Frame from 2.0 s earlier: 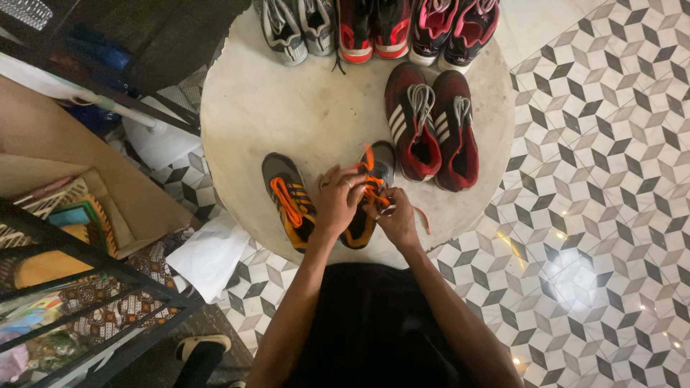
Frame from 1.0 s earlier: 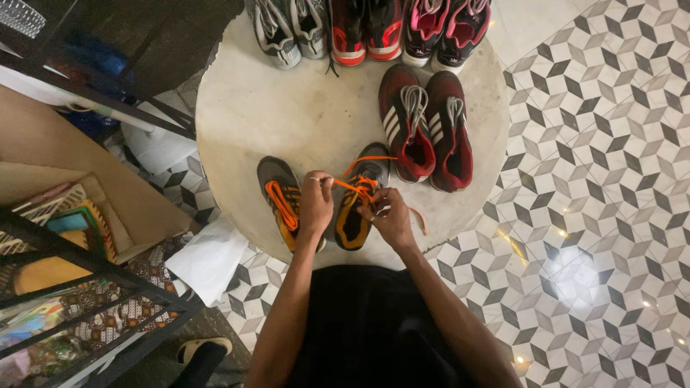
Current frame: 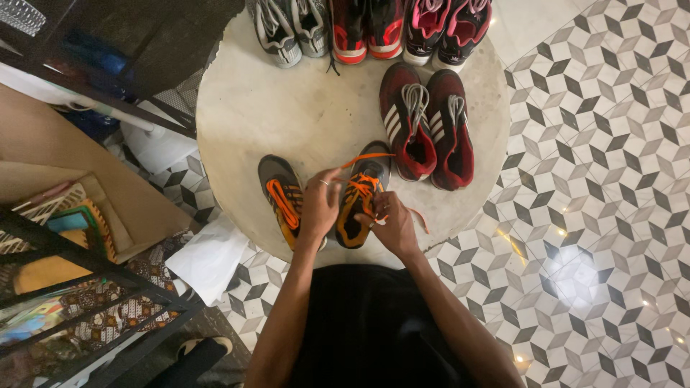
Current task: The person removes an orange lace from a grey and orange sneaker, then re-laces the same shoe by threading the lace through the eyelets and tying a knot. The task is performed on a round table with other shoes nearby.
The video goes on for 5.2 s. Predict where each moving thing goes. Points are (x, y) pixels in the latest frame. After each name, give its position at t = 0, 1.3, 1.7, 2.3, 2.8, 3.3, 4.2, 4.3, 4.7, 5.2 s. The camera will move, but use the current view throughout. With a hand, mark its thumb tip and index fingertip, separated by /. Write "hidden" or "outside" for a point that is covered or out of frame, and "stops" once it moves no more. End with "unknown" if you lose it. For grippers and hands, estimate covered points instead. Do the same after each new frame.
left hand: (337, 184)/(337, 169) (353, 189)/(346, 192) (364, 196)/(358, 199) (342, 195)/(339, 195) (338, 205)/(338, 203) (336, 205)/(336, 209) (330, 205)/(333, 210) (330, 203)/(333, 207) (327, 195)/(329, 199) (301, 177)/(300, 176)
right hand: (358, 218)/(378, 202) (375, 204)/(371, 210) (368, 205)/(369, 192) (379, 201)/(380, 201) (367, 211)/(379, 191) (376, 204)/(381, 193) (366, 213)/(382, 209) (366, 212)/(380, 209) (369, 215)/(375, 209) (385, 207)/(391, 210)

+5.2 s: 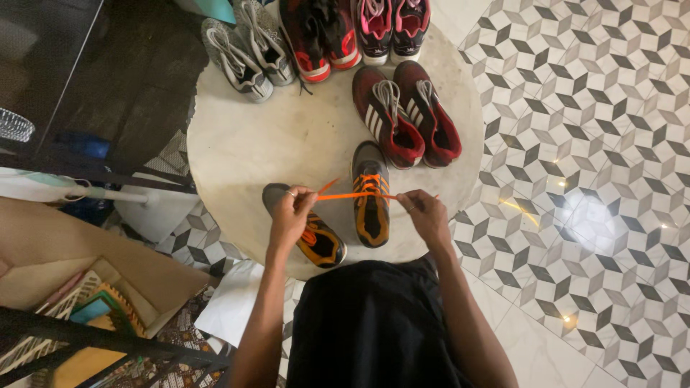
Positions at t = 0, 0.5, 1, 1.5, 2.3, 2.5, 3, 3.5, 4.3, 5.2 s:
left hand: (315, 194)/(313, 194) (277, 205)/(278, 194) (257, 241)/(256, 241) (337, 168)/(350, 166) (342, 182)/(351, 184) (352, 195)/(352, 192) (352, 195)/(348, 192) (357, 198)/(354, 193) (356, 195)/(353, 189) (362, 202)/(355, 188)
right hand: (400, 197)/(406, 199) (440, 205)/(438, 202) (445, 220)/(443, 204) (419, 180)/(423, 175) (366, 200)/(370, 194) (367, 201)/(371, 193) stops

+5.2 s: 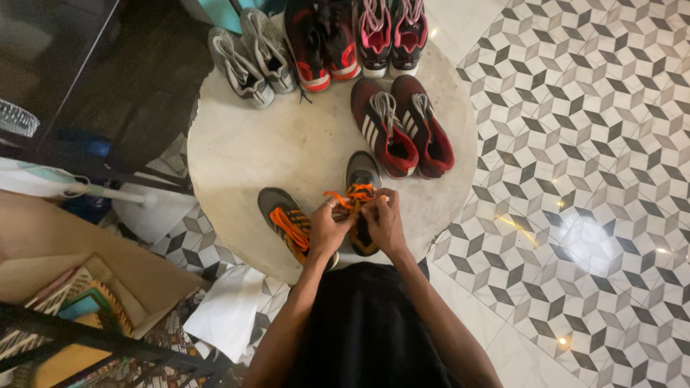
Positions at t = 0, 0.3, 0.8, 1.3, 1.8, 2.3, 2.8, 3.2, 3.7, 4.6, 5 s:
left hand: (357, 213)/(350, 199) (356, 214)/(348, 202) (355, 214)/(347, 200) (356, 214)/(338, 198) (356, 216)/(347, 194) (355, 216)/(348, 196) (354, 215)/(346, 197) (356, 213)/(351, 199) (355, 215)/(352, 198) (354, 201)/(351, 201) (351, 199)/(347, 195)
right hand: (366, 209)/(368, 204) (367, 209)/(370, 206) (397, 202)/(399, 201) (364, 216)/(363, 203) (389, 211)/(391, 210) (373, 215)/(377, 201) (385, 210)/(388, 208) (407, 215)/(411, 209) (364, 214)/(364, 205) stops

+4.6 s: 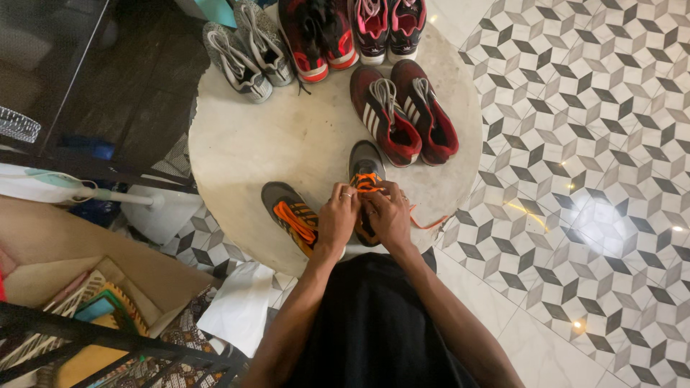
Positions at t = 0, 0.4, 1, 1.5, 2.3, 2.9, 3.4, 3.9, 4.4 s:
orange shoelace: (367, 183) (365, 183) (366, 186) (366, 185) (369, 189) (371, 192) (372, 190) (381, 178) (375, 191)
left hand: (356, 193)/(353, 193) (353, 191)/(349, 187) (351, 191)/(349, 182) (358, 207)/(350, 186) (354, 203)/(353, 190) (357, 207)/(360, 196) (358, 191)/(369, 175) (361, 184)/(369, 177) (363, 204)/(361, 198)
right hand: (367, 205)/(365, 195) (367, 205)/(365, 196) (366, 207)/(366, 199) (370, 207)/(373, 201) (377, 208)/(381, 207) (378, 204)/(382, 196) (377, 205)/(366, 197) (387, 196)/(372, 197) (384, 203)/(381, 194)

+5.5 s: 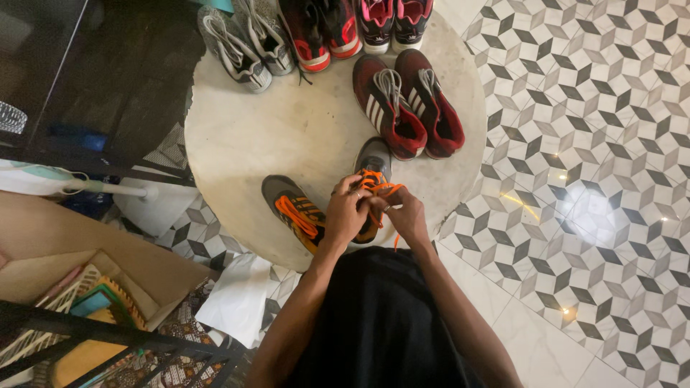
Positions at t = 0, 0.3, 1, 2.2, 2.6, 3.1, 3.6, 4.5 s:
left hand: (369, 201)/(369, 194) (367, 197)/(368, 193) (343, 181)/(345, 179) (341, 180)/(339, 177) (327, 181)/(323, 179) (356, 193)/(353, 181) (355, 188)/(350, 189) (363, 197)/(358, 198)
right hand: (376, 202)/(384, 194) (375, 203)/(384, 192) (374, 208)/(384, 194) (378, 206)/(384, 193) (377, 206)/(385, 193) (372, 203)/(387, 191) (383, 194)/(386, 199) (390, 189)/(396, 191)

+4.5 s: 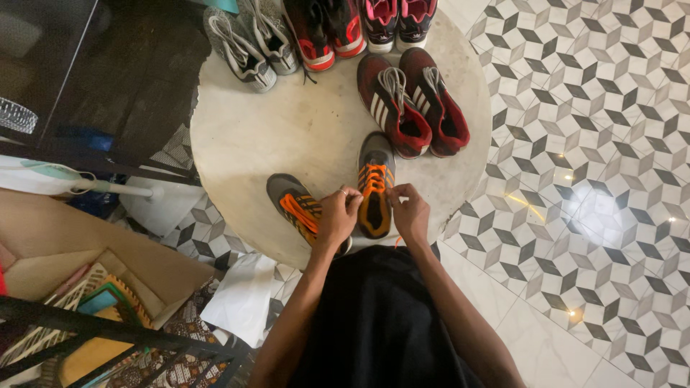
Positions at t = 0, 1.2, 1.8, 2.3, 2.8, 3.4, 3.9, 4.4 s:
left hand: (361, 196)/(357, 196) (357, 211)/(357, 212) (351, 217)/(351, 212) (352, 202)/(348, 200) (353, 195)/(354, 191) (358, 192)/(354, 187) stops
right hand: (388, 187)/(395, 189) (386, 175)/(373, 183) (391, 173)/(382, 168) (367, 205)/(373, 193) stops

